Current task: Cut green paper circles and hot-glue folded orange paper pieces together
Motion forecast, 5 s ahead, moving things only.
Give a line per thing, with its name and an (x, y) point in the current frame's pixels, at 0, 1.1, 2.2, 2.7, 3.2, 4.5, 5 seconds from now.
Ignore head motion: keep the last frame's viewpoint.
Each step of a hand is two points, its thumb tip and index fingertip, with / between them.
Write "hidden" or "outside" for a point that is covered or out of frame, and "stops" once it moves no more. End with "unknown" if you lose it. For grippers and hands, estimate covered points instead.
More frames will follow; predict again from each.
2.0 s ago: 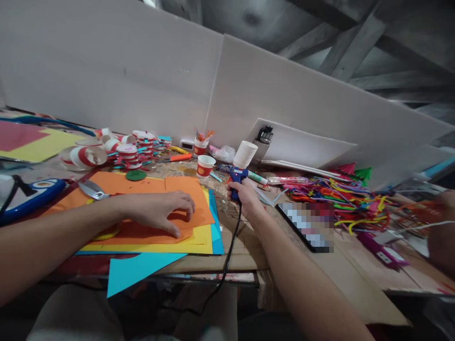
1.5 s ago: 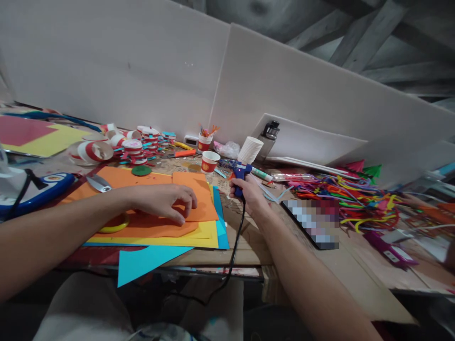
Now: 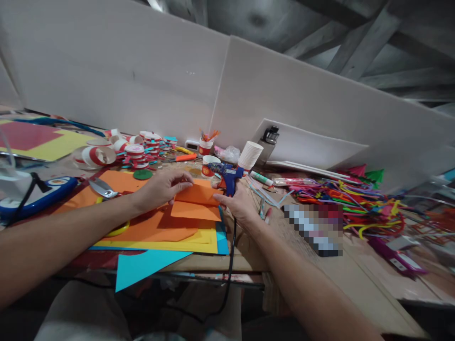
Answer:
blue hot glue gun: (229, 175) (244, 173) (218, 182) (221, 189) (222, 189) (216, 189) (203, 193)
folded orange paper piece: (196, 198) (189, 185) (187, 196) (188, 198) (187, 197) (185, 193) (182, 192)
left hand: (192, 184)/(190, 185) (183, 180)/(188, 178) (182, 189)/(175, 192) (184, 190)/(181, 189) (183, 191)/(179, 192) (182, 189)/(178, 187) unknown
right hand: (213, 193)/(221, 182) (237, 174)/(236, 175) (216, 195)/(218, 197) (221, 201)/(222, 197) (221, 200)/(221, 194) (217, 200)/(217, 197) (202, 204)/(203, 199)

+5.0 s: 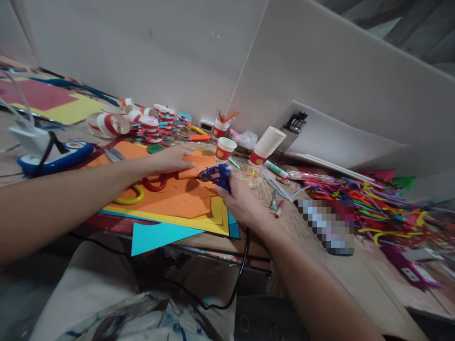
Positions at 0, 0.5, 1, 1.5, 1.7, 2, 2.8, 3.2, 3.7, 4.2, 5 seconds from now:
blue hot glue gun: (218, 175) (206, 175) (202, 174) (204, 173) (209, 173) (209, 173) (225, 172) (228, 172) (209, 174) (214, 174) (214, 176)
right hand: (216, 186)/(217, 182) (206, 187)/(207, 182) (202, 187)/(204, 180) (203, 185)/(205, 180) (209, 184)/(210, 179) (210, 185)/(210, 178) (224, 183)/(225, 179) (228, 185)/(230, 184) (208, 185)/(210, 181) (214, 185)/(216, 182) (214, 187)/(215, 184)

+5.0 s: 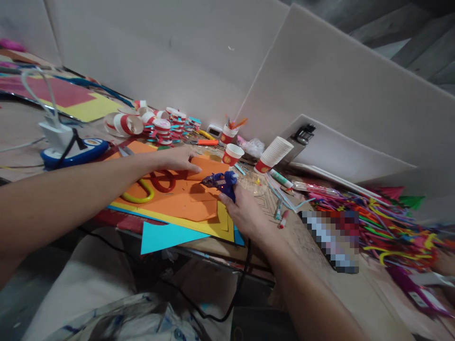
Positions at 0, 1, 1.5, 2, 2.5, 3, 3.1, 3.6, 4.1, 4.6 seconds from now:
blue hot glue gun: (223, 182) (235, 180) (214, 179) (213, 179) (247, 181) (267, 187) (265, 191) stops
left hand: (201, 173)/(197, 174) (200, 173)/(194, 173) (203, 172)/(196, 174) (203, 171)/(194, 175) (202, 174)/(188, 174) (208, 168)/(195, 179) (203, 179)/(195, 180) (199, 186)/(195, 180) (192, 196)/(196, 179) (193, 190)/(196, 176)
right hand: (222, 193)/(222, 189) (234, 190)/(234, 187) (213, 189)/(213, 185) (212, 191)/(212, 186) (245, 190)/(244, 196) (264, 188)/(266, 196) (266, 186)/(273, 195) (199, 198)/(204, 180) (205, 189)/(210, 173) (196, 199)/(203, 179)

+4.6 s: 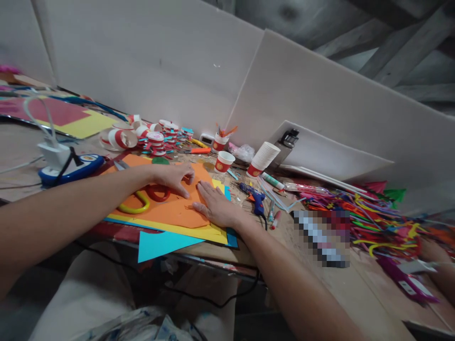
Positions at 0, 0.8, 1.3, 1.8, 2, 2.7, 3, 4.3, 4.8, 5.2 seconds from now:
left hand: (187, 198)/(190, 184) (181, 201)/(192, 183) (190, 201)/(193, 184) (184, 205)/(193, 184) (184, 205)/(193, 185) (194, 193)/(197, 181) (194, 198)/(204, 185) (196, 182)/(194, 181) (197, 184)/(190, 187) (197, 182)/(193, 183)
right hand: (190, 205)/(196, 186) (205, 210)/(199, 201) (195, 223)/(196, 193) (210, 234)/(195, 231) (224, 214)/(219, 233) (206, 213)/(203, 195) (208, 211)/(203, 199) (215, 186)/(209, 186) (230, 183)/(226, 187) (248, 198)/(258, 196)

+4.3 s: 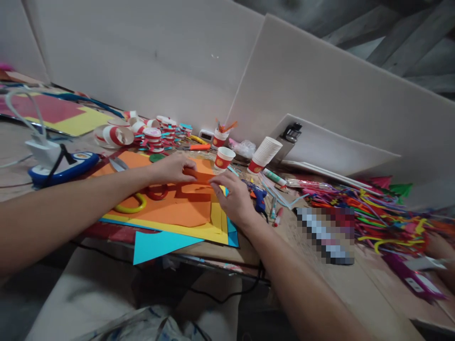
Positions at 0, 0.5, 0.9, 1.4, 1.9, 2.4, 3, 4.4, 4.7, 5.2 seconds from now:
blue hot glue gun: (259, 195) (254, 191) (252, 189) (273, 177) (243, 178) (240, 184) (239, 186) (226, 184) (214, 181) (205, 179)
right hand: (214, 183)/(208, 183) (230, 179)/(226, 184) (250, 195)/(260, 193) (266, 189)/(265, 189) (242, 193)/(241, 183) (239, 195)/(240, 189) (239, 197)/(239, 192) (230, 195)/(230, 193) (218, 194)/(217, 189) (209, 191)/(210, 185)

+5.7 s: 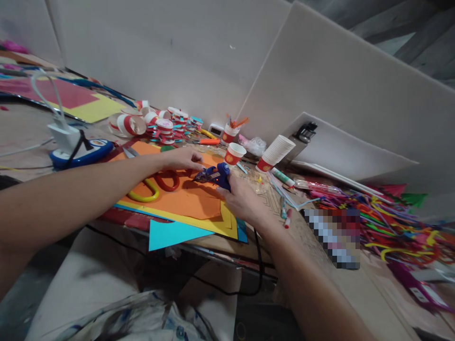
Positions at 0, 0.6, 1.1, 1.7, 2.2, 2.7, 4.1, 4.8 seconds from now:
blue hot glue gun: (215, 175) (228, 181) (225, 179) (238, 183) (250, 186) (247, 185) (217, 178) (244, 187)
folded orange paper piece: (203, 169) (207, 175) (207, 173) (209, 176) (210, 178) (211, 177) (203, 170) (210, 177)
right hand: (218, 188)/(218, 179) (231, 193)/(229, 188) (226, 190)/(226, 185) (241, 195)/(240, 190) (251, 195)/(252, 190) (250, 195)/(248, 190) (220, 191)/(221, 184) (245, 199)/(244, 197)

